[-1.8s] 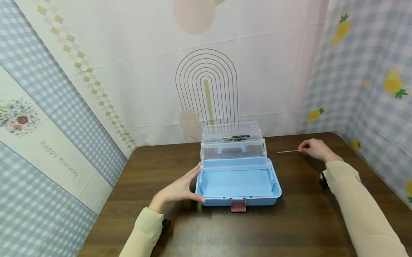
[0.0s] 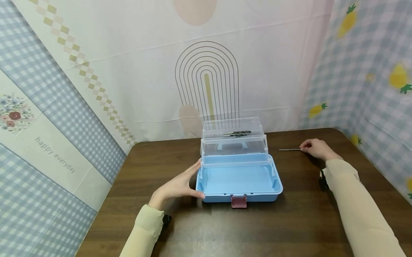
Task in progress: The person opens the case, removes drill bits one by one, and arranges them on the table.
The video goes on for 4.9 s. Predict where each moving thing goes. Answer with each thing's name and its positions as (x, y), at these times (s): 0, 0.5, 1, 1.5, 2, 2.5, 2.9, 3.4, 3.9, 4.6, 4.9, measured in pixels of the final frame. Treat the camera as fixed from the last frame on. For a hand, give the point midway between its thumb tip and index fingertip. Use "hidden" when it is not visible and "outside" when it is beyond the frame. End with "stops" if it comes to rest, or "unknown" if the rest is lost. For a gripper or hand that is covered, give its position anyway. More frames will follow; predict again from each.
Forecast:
right hand: (303, 148) (303, 143) (290, 126) (273, 119) (259, 122) (251, 130) (248, 135) stops

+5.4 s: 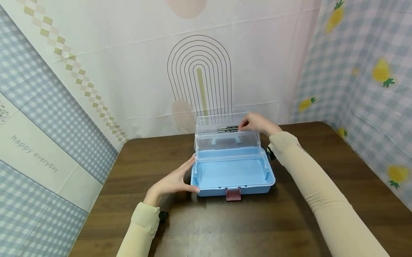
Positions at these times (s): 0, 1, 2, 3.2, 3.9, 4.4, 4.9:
black twist drill bit with silver shank: hidden (234, 127) (256, 119) (284, 130) (281, 142) (280, 146) (282, 148)
right hand: (241, 131) (242, 124) (266, 114) (293, 126) (290, 136) (289, 140) (292, 143)

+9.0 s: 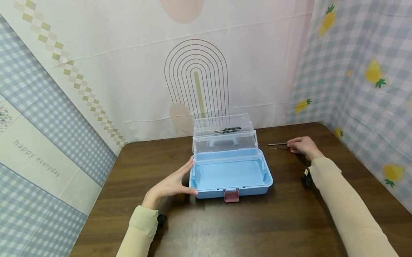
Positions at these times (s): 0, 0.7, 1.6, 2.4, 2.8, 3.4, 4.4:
right hand: (290, 143) (280, 123) (254, 114) (241, 121) (239, 125) (236, 129) (235, 132)

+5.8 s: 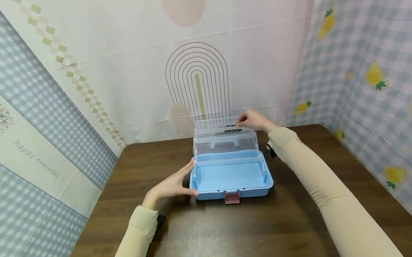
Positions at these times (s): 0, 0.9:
black twist drill bit with silver shank: (228, 126) (263, 109)
right hand: (239, 125) (273, 109)

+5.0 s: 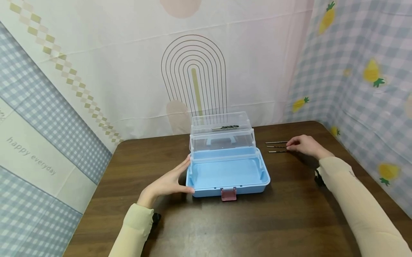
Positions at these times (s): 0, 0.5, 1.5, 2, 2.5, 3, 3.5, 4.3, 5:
thin dark drill bit: hidden hidden hidden hidden hidden hidden (223, 130) (225, 127) (239, 121)
right hand: (288, 147) (282, 131) (248, 116) (238, 122) (237, 127) (236, 129) (236, 130) (238, 127) (250, 119)

